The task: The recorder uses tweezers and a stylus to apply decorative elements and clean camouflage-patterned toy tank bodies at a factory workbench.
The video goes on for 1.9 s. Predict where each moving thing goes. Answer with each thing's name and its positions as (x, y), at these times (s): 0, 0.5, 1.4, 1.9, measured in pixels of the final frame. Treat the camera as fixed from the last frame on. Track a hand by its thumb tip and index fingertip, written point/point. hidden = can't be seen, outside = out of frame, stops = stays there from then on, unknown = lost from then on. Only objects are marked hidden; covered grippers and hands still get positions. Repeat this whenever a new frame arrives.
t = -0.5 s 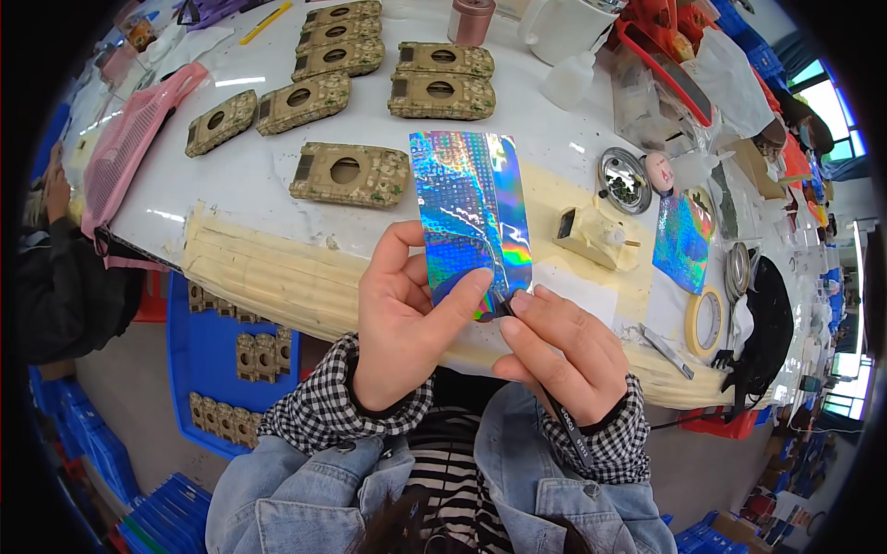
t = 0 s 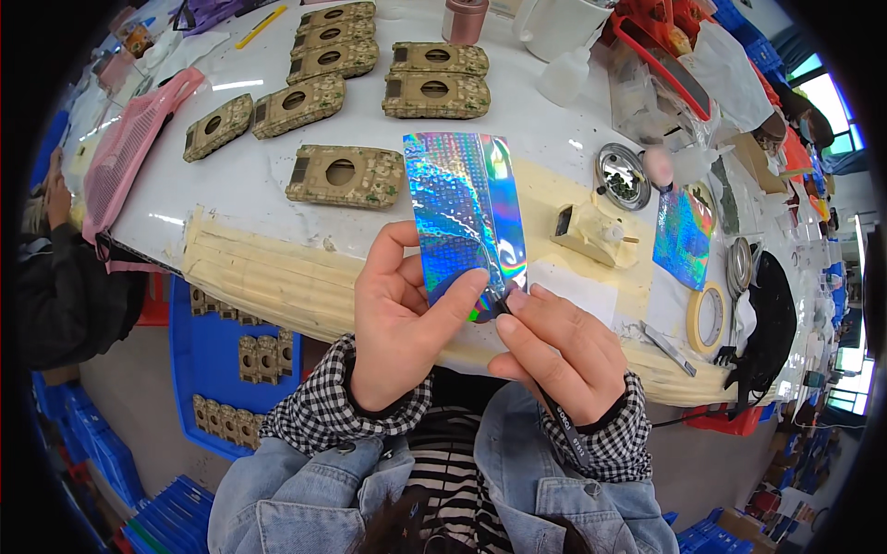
right hand: (491, 361)/(509, 318) (487, 365)/(505, 323) (512, 383)/(529, 341) (488, 367)/(505, 326)

